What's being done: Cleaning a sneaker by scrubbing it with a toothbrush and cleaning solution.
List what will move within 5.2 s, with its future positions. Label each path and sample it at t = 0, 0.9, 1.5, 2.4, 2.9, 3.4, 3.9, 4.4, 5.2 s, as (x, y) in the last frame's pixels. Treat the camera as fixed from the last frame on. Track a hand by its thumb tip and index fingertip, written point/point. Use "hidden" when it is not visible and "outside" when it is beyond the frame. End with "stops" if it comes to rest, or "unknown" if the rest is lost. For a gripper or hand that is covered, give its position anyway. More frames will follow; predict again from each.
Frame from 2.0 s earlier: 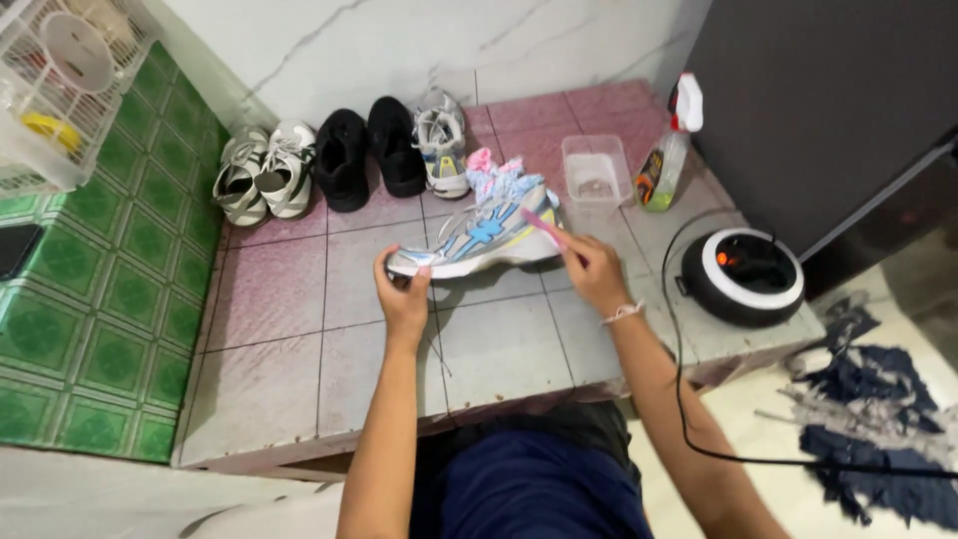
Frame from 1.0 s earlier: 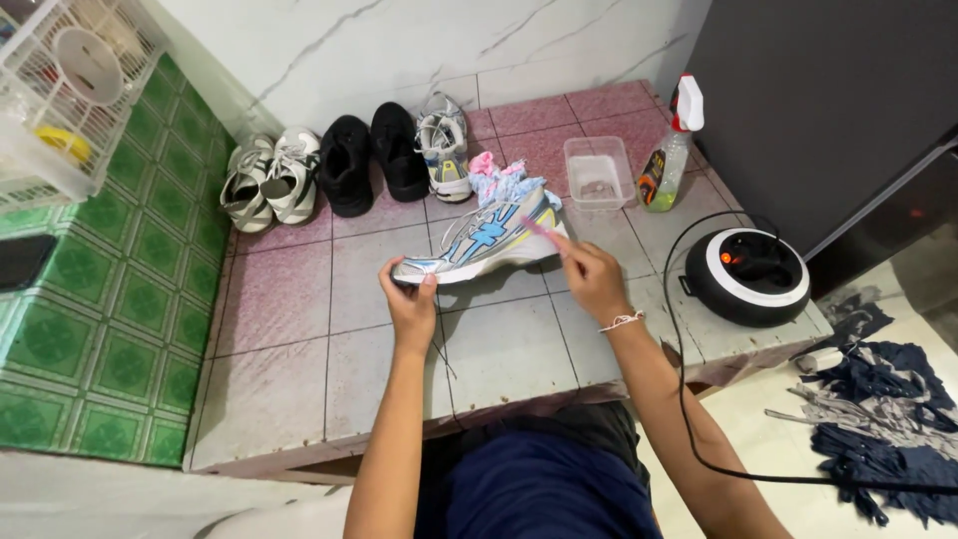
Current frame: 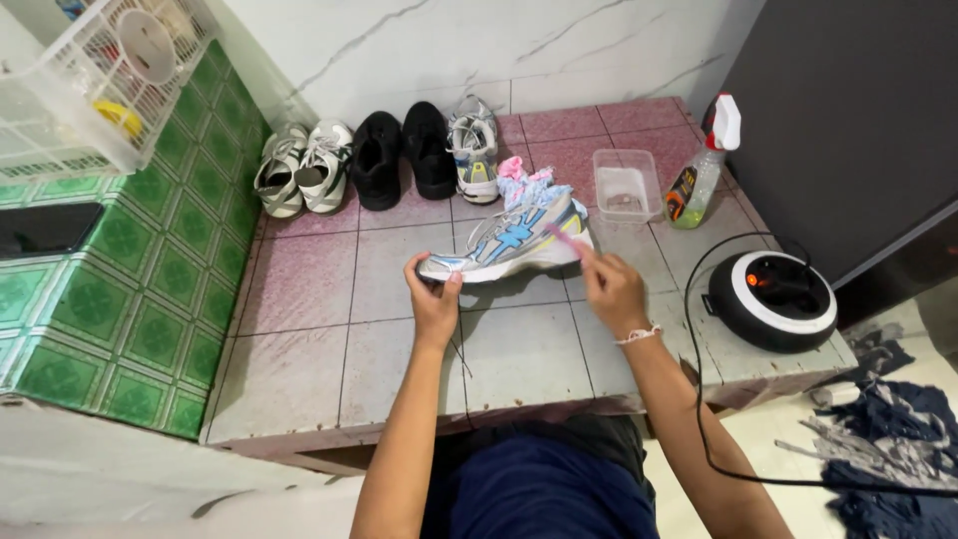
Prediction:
white and blue sneaker: (506, 246) (506, 246) (508, 244) (510, 246) (513, 256) (520, 274) (520, 274) (520, 274) (527, 281)
pink toothbrush: (576, 247) (580, 246) (583, 252) (597, 242) (598, 243) (655, 212) (634, 213) (657, 206) (636, 221)
left hand: (459, 272)/(426, 255) (462, 272)/(428, 254) (463, 273)/(429, 255) (464, 274)/(430, 257) (484, 304)/(439, 275) (420, 455)/(428, 451) (394, 516)/(370, 509) (388, 509)/(373, 491) (498, 345)/(451, 292)
right hand: (587, 263)/(574, 248) (589, 260)/(582, 246) (587, 266)/(579, 260) (601, 254)/(595, 234) (604, 258)/(597, 239) (655, 237)/(654, 207) (640, 234)/(640, 207) (658, 235)/(662, 206) (636, 251)/(641, 224)

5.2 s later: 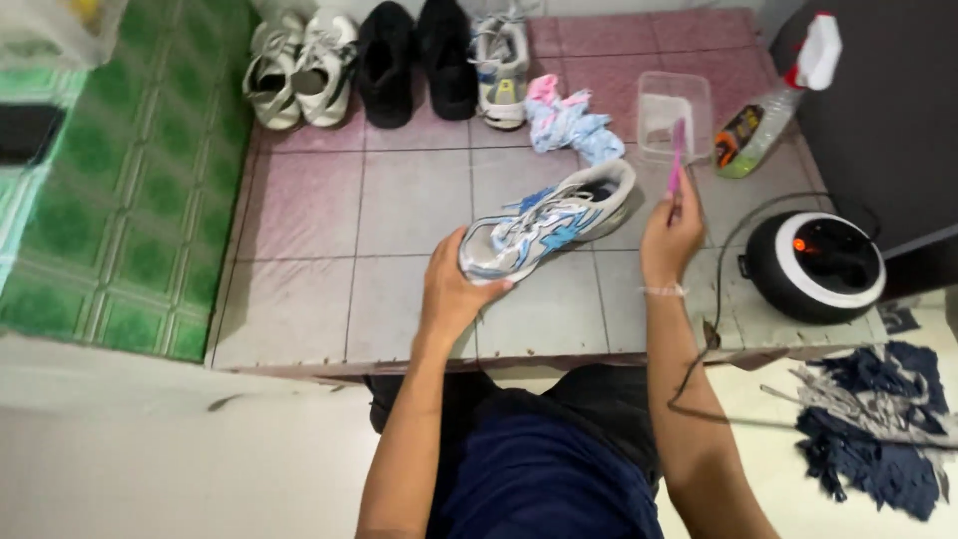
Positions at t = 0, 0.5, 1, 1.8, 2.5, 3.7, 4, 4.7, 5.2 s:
white and blue sneaker: (546, 225) (538, 190) (537, 185) stops
pink toothbrush: (677, 165) (571, 213) (585, 193) (575, 191) (571, 193) (598, 197) (610, 185) (609, 191) (569, 199)
left hand: (511, 294)/(464, 232) (496, 233)/(455, 206) (493, 225)/(441, 196) (473, 211)/(450, 189) (471, 206)/(454, 186) (458, 199)/(451, 185) stops
right hand: (670, 199)/(681, 170) (588, 236)/(580, 237) (598, 225)/(587, 197) (583, 209)/(573, 188) (576, 208)/(571, 215) (602, 211)/(596, 200) (608, 206)/(608, 184) (606, 208)/(605, 189) (577, 216)/(571, 210)

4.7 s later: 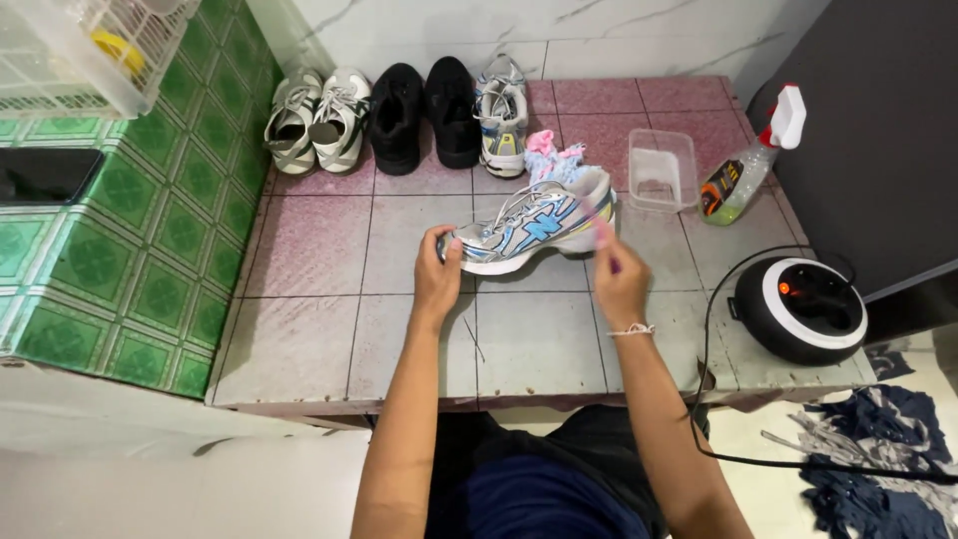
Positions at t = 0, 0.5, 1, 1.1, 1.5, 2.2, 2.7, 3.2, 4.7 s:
white and blue sneaker: (533, 225) (532, 226) (532, 231) (534, 236) (542, 228) (495, 208) (490, 216) (494, 199) (496, 200)
pink toothbrush: (603, 235) (565, 242) (592, 225) (664, 183) (656, 179) (605, 160) (601, 122) (523, 213) (564, 205)
blue and pink cloth: (554, 159) (554, 159) (554, 159) (554, 159) (554, 159) (569, 150) (579, 140) stops
left hand: (458, 240)/(455, 229) (455, 240)/(454, 229) (462, 245)/(455, 230) (468, 248)/(458, 231) (464, 237)/(448, 215) (408, 177)/(417, 163) (412, 196)/(418, 189) (425, 199)/(410, 190) (422, 195)/(418, 190)
right hand: (600, 250)/(600, 233) (574, 257)/(568, 252) (593, 248)/(588, 239) (650, 224)/(656, 183) (653, 207)/(664, 175) (584, 177)/(605, 154) (589, 141)/(603, 126) (545, 221)/(524, 215) (586, 221)/(568, 201)

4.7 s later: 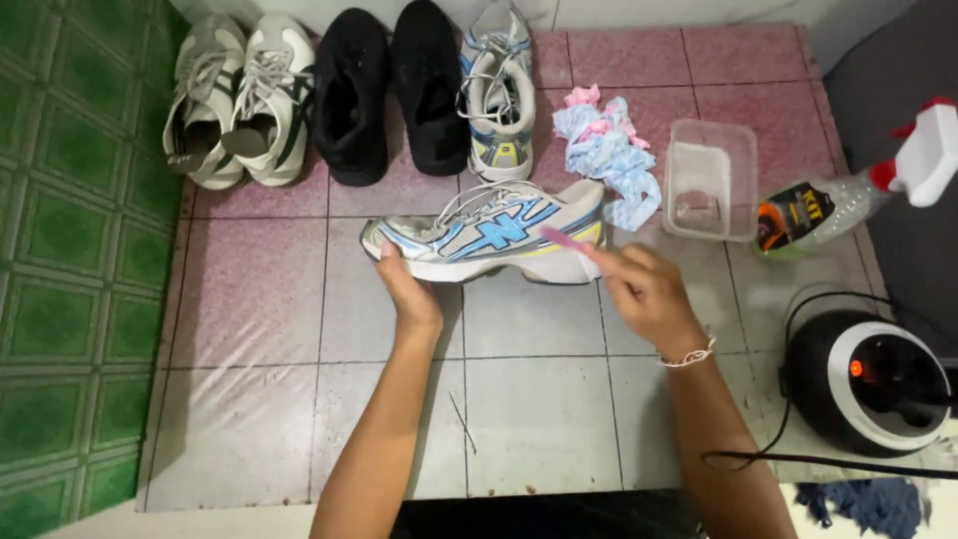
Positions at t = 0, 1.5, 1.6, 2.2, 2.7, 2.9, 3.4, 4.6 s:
pink toothbrush: (581, 249) (589, 245) (609, 223) (590, 246) (572, 255) (588, 238) (616, 237) (576, 235)
right hand: (608, 269)/(588, 248) (613, 268)/(597, 244) (630, 254)/(616, 226) (612, 268)/(596, 244) (598, 276)/(579, 258) (613, 261)/(598, 239) (631, 256)/(617, 236) (606, 266)/(589, 242)

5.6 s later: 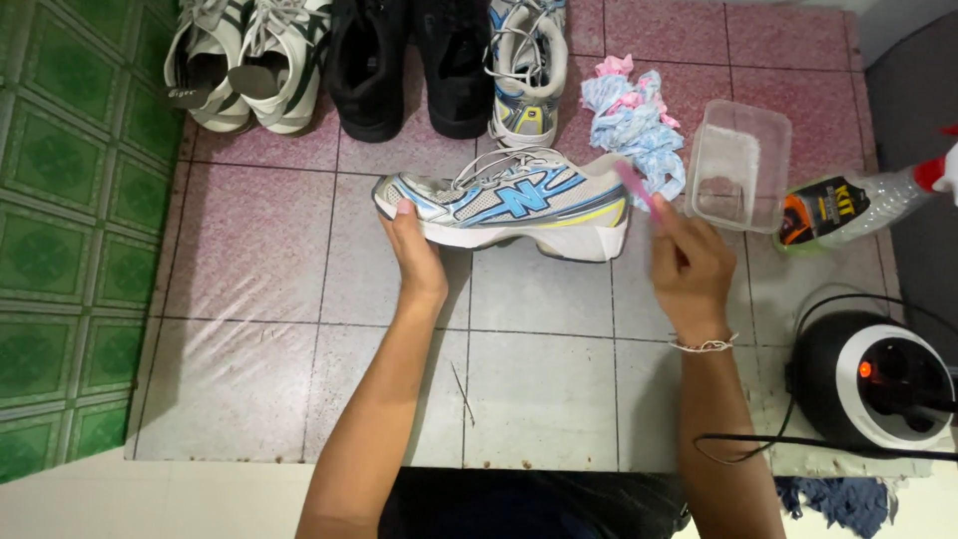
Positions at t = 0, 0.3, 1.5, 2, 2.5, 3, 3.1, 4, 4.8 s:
white and blue sneaker: (507, 205) (507, 206) (507, 203) (504, 207) (505, 207) (521, 225) (521, 223) (519, 212) (519, 212)
pink toothbrush: (647, 198) (632, 212) (651, 249) (793, 210) (750, 204) (614, 218) (613, 230) (589, 232) (575, 265)
left hand: (408, 201)/(394, 174) (407, 202)/(393, 175) (400, 204)/(397, 178) (401, 209)/(416, 184) (401, 208)/(411, 182) (428, 246)/(402, 189) (435, 251)/(401, 191) (467, 274)/(411, 211) (460, 266)/(405, 207)
right hand: (659, 234)/(646, 211) (654, 240)/(640, 217) (664, 268)/(652, 237) (791, 221)/(793, 190) (756, 234)/(756, 205) (641, 251)/(626, 221) (634, 256)/(617, 229) (614, 261)/(596, 232) (592, 280)/(571, 258)

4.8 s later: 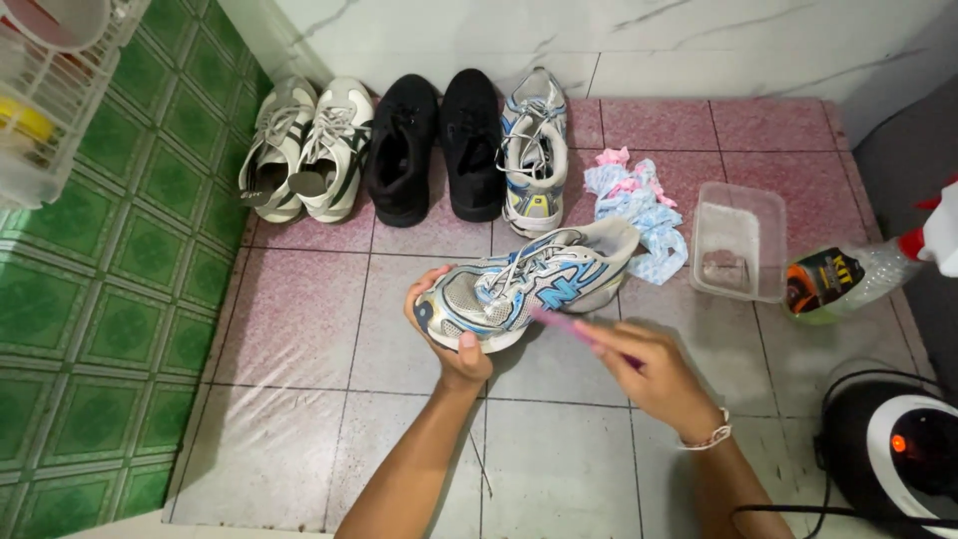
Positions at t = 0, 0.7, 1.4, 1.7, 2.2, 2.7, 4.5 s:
white and blue sneaker: (525, 286) (517, 277) (507, 269) (508, 270) (519, 275) (527, 273) (535, 270)
pink toothbrush: (581, 332) (616, 295) (617, 292) (607, 289) (620, 295) (615, 382) (657, 394)
left hand: (474, 334)/(427, 283) (458, 318)/(419, 275) (428, 281)/(411, 254) (429, 279)/(412, 255) (440, 290)/(421, 263) (432, 281)/(414, 264) (445, 273)/(428, 251)
right hand: (598, 346)/(576, 326) (635, 318)/(619, 293) (636, 312)/(623, 284) (629, 317)/(612, 291) (637, 314)/(623, 289) (616, 440)/(613, 373) unknown

